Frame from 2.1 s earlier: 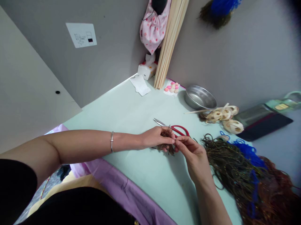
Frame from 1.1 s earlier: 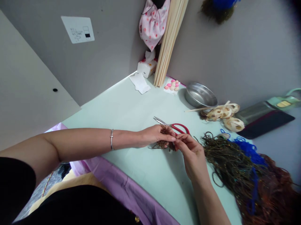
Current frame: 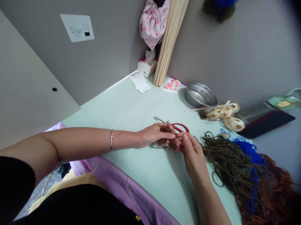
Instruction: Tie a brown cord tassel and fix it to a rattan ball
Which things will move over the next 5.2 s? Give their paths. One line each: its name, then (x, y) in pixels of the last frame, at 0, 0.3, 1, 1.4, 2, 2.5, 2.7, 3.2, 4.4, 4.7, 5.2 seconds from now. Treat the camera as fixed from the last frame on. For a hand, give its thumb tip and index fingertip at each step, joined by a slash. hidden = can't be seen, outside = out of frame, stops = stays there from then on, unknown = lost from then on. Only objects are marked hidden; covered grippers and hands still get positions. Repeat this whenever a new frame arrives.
left hand: (180, 137)/(174, 134) (178, 131)/(172, 132) (179, 140)/(174, 137) (178, 141)/(174, 138) (181, 132)/(174, 132) (178, 144)/(174, 141) (177, 147)/(172, 141) (179, 141)/(173, 136) (175, 133)/(172, 134) (178, 136)/(174, 137) (176, 137)/(173, 138)
right hand: (183, 134)/(177, 138) (177, 136)/(175, 139) (175, 139)/(177, 137) (176, 139)/(179, 137) (174, 139)/(175, 137) (177, 138)/(178, 131) (181, 136)/(181, 137) (187, 134)/(185, 133) (176, 136)/(174, 143) (176, 138)/(176, 142) (175, 139)/(177, 136)

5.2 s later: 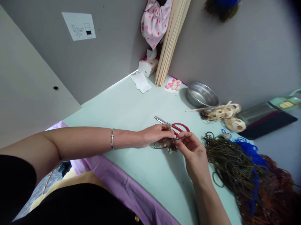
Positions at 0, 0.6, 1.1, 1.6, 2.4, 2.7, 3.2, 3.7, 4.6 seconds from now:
left hand: (177, 137)/(174, 138) (181, 132)/(176, 132) (182, 140)/(177, 137) (181, 135)/(175, 135) (181, 132)/(174, 133) (180, 138)/(174, 137) (175, 132)/(172, 134) (181, 137)/(175, 138) (177, 136)/(174, 136)
right hand: (175, 139)/(178, 136) (176, 139)/(177, 136) (180, 137)/(181, 135) (177, 137)/(176, 138) (181, 135)/(177, 137) (181, 136)/(182, 134) (180, 141)/(170, 134) (177, 138)/(175, 142) (176, 139)/(177, 139)

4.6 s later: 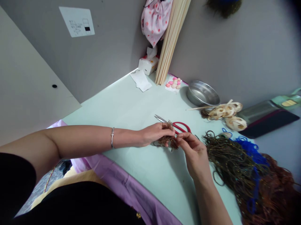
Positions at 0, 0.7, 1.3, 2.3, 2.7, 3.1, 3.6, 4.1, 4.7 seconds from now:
left hand: (177, 134)/(174, 135) (179, 135)/(176, 137) (179, 138)/(175, 138) (182, 128)/(175, 131) (182, 126)/(174, 129) (183, 141)/(178, 140) (182, 137)/(175, 133) (181, 128)/(175, 131) (180, 134)/(172, 131)
right hand: (177, 137)/(177, 138) (177, 137)/(177, 140) (176, 137)/(178, 141) (175, 137)/(174, 139) (176, 137)/(177, 138) (182, 134)/(179, 135) (178, 136)/(179, 135) (174, 136)/(173, 137) (179, 134)/(176, 134)

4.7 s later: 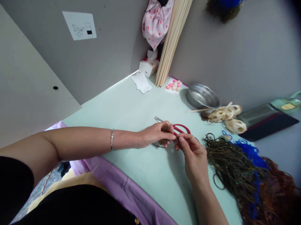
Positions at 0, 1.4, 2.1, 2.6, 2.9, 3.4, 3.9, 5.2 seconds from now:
left hand: (180, 137)/(172, 134) (177, 139)/(174, 139) (182, 130)/(176, 131) (181, 137)/(175, 135) (179, 138)/(175, 136) (177, 139)/(175, 137) (181, 130)/(176, 132) (180, 138)/(175, 137)
right hand: (179, 136)/(176, 136) (176, 140)/(178, 136) (175, 139)/(177, 133) (181, 136)/(182, 134) (178, 138)/(177, 141) (176, 139)/(176, 139) (172, 141)/(175, 145) (178, 137)/(176, 144)

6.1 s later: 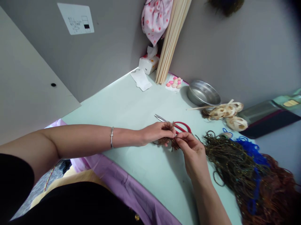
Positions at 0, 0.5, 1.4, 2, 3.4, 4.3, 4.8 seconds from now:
left hand: (177, 137)/(175, 136) (178, 137)/(175, 136) (183, 135)/(176, 134) (183, 136)/(177, 132) (183, 134)/(174, 131) (178, 136)/(175, 135) (178, 136)/(175, 137)

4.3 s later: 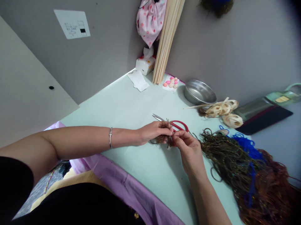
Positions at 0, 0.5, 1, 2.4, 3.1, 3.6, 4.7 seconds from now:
left hand: (174, 134)/(172, 134) (175, 135)/(172, 135) (176, 134)/(173, 133) (178, 134)/(174, 133) (176, 130)/(171, 130) (178, 133)/(173, 131) (181, 136)/(175, 135)
right hand: (173, 135)/(173, 137) (173, 135)/(174, 136) (174, 135)/(175, 136) (183, 130)/(177, 132) (176, 132)/(175, 131) stops

